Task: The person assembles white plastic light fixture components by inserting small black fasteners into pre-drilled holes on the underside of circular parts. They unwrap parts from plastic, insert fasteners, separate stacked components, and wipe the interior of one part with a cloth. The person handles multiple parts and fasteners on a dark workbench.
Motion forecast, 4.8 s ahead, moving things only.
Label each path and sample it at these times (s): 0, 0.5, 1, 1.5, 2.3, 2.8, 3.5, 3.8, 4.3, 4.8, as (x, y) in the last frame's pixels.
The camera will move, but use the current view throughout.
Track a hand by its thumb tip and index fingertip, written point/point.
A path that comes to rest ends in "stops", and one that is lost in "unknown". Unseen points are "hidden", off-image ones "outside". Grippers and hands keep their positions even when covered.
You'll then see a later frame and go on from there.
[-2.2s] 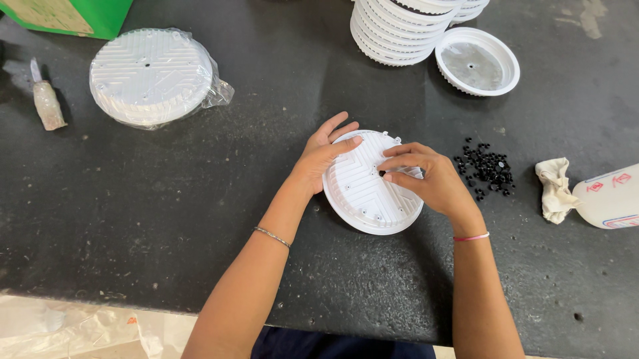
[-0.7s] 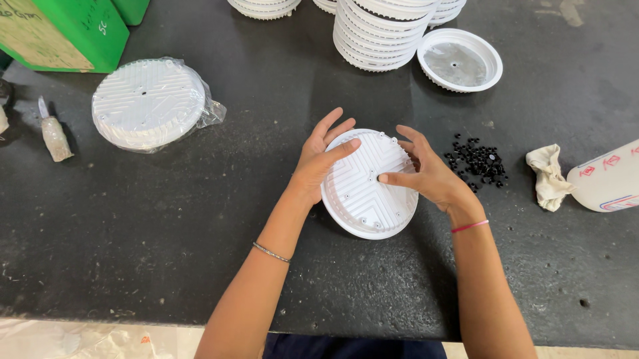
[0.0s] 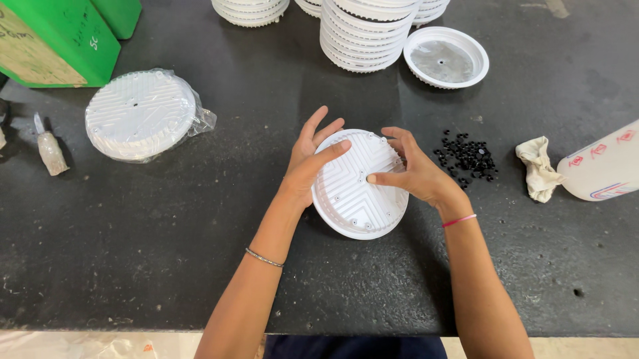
white round ribbed light housing: (360, 183) (357, 185) (349, 164) (352, 166) (395, 109) (463, 52) (447, 43) (446, 45) (444, 42) (457, 39)
small black fastener: (366, 178) (368, 183) (351, 157) (341, 152) (391, 112) hidden hidden hidden hidden hidden
left hand: (347, 144)/(327, 110) (347, 159)/(325, 114) (318, 139)/(298, 108) (317, 138)/(324, 120) (307, 128)/(316, 131) (304, 130)/(309, 130) (304, 117)/(310, 120) (303, 117)/(309, 121) (303, 118)/(310, 122) (307, 122)/(313, 125)
right hand: (369, 183)/(385, 131) (388, 172)/(400, 133) (410, 145)/(395, 132) (406, 143)/(408, 116) (429, 131)/(425, 141) (468, 61)/(461, 75) (440, 41)/(441, 50) (436, 47)/(439, 56) (438, 51)/(438, 52) (417, 95)/(414, 91)

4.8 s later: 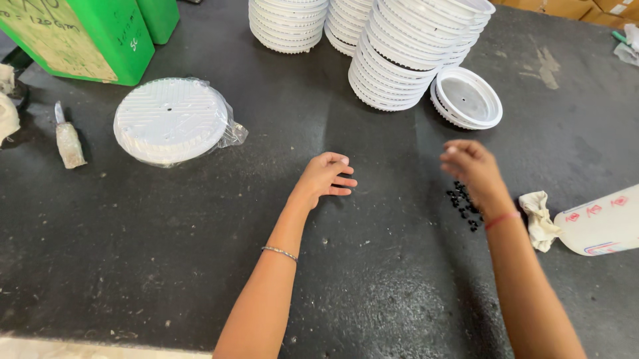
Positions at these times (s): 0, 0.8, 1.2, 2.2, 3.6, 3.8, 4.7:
white round ribbed light housing: (170, 120) (184, 116) (181, 118) (362, 177) (370, 192) (393, 205) (392, 207)
white round ribbed light housing: hidden hidden hidden hidden (433, 211) (469, 222) (466, 230)
clear plastic bag: (181, 124) (196, 120) (192, 123) (365, 189) (376, 201) (394, 210) (390, 212)
left hand: (345, 159)/(348, 161) (177, 141)/(131, 160) (185, 139)/(135, 154) (343, 178)/(328, 163) (426, 186)/(427, 156) (458, 213)/(467, 177) (469, 216)/(464, 208)
right hand: (451, 149)/(447, 145) (438, 190)/(433, 185) (426, 195)/(420, 191) (441, 196)/(437, 189) (462, 217)/(470, 173) (462, 228)/(473, 176) (465, 215)/(468, 210)

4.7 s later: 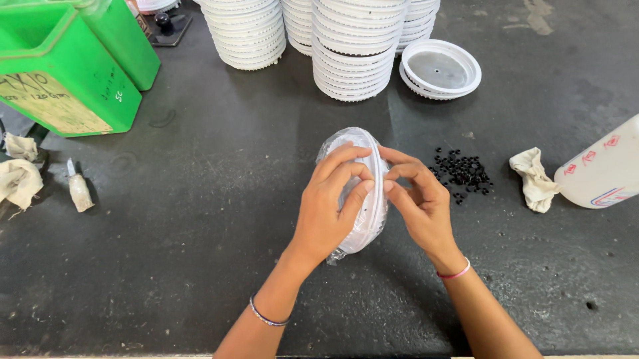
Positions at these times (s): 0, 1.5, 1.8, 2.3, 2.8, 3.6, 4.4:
white round ribbed light housing: (351, 191) (315, 200) (319, 202) (323, 204) stops
clear plastic bag: (352, 196) (329, 204) (334, 206) (339, 209) (335, 211) (348, 203) (341, 200)
left hand: (369, 184)/(364, 178) (346, 169)/(344, 169) (355, 179)/(354, 178) (360, 197)/(359, 193) (367, 209)/(368, 199) (333, 158)/(331, 156) (274, 158)/(274, 170)
right hand: (386, 185)/(387, 179) (394, 185)/(387, 173) (380, 206)/(368, 183) (399, 179)/(400, 175) (387, 189)/(385, 185) (390, 192)/(372, 182) (373, 194)/(370, 190)

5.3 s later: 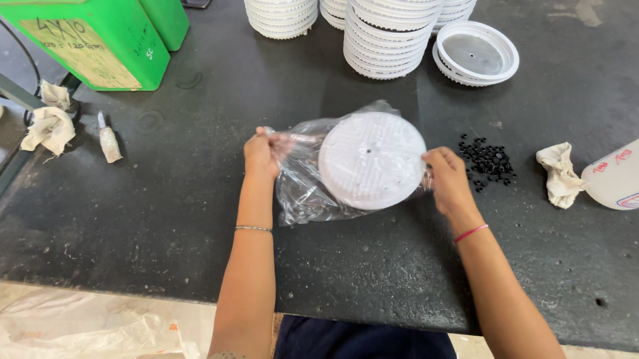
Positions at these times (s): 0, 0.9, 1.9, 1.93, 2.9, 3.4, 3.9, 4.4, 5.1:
white round ribbed light housing: (372, 160) (405, 154) (370, 150) (367, 149) (372, 143) (392, 149) (397, 155) (379, 143) (366, 162)
clear plastic bag: (324, 168) (272, 192) hidden hidden hidden hidden hidden hidden hidden
left hand: (266, 126)/(273, 127) (254, 196)/(251, 186) (261, 309)/(259, 297) (261, 314)/(260, 304) (261, 323)/(259, 304) (263, 347)/(263, 331) (334, 199)/(341, 192) (318, 138)/(319, 130) (316, 139)/(324, 134)
right hand: (429, 154)/(424, 157) (454, 157)/(452, 156) (434, 159)/(436, 160) (431, 159)/(434, 161) (420, 157)/(420, 163) (425, 172)/(430, 170) (446, 163)/(447, 153) (431, 154)/(430, 141) (447, 157)/(444, 148)

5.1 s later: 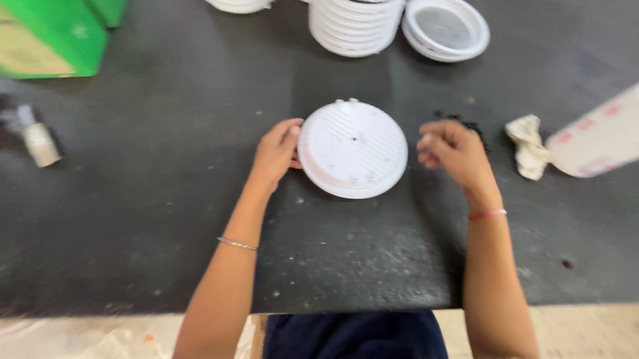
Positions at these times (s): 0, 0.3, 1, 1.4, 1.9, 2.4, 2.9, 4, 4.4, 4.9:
white round ribbed light housing: (352, 149) (351, 150) (350, 152) (349, 152) (348, 152) (337, 152) stops
small black fastener: hidden hidden hidden hidden (418, 129) (343, 140) (340, 140) (337, 143) (337, 142) (346, 140)
right hand: (430, 138)/(426, 130) (475, 130)/(475, 122) (427, 145)/(429, 137) (432, 144)/(433, 136) (420, 134)/(421, 124) (348, 142)/(343, 131) (347, 144)/(341, 135) (341, 146)/(338, 137) (344, 141)/(341, 130) (347, 142)/(347, 86)

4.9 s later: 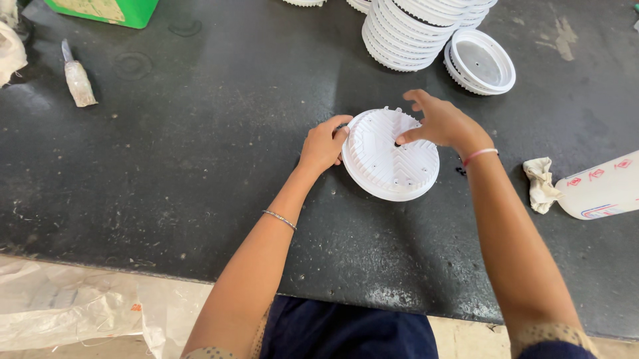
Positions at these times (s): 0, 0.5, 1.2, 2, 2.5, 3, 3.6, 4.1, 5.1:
white round ribbed light housing: (390, 154) (394, 151) (393, 154) (428, 151) (432, 150) (461, 133) (432, 141) stops
small black fastener: (396, 145) (398, 143) (398, 145) (432, 143) (435, 142) (432, 142) (427, 141) (429, 144) (432, 144)
left hand: (346, 129)/(351, 120) (348, 128)/(353, 119) (347, 125)/(349, 117) (385, 122)/(375, 106) (398, 129)/(379, 120) (382, 107)/(388, 94) (351, 96)/(388, 90) (349, 95)/(395, 87) (360, 92)/(409, 84)
right hand: (400, 146)/(408, 95) (400, 146)/(395, 99) (417, 128)/(437, 83) (473, 139)/(456, 141) (482, 134)/(455, 135) (567, 136)/(526, 103) (541, 134)/(481, 109) (536, 137)/(471, 111) (525, 137)/(467, 113)

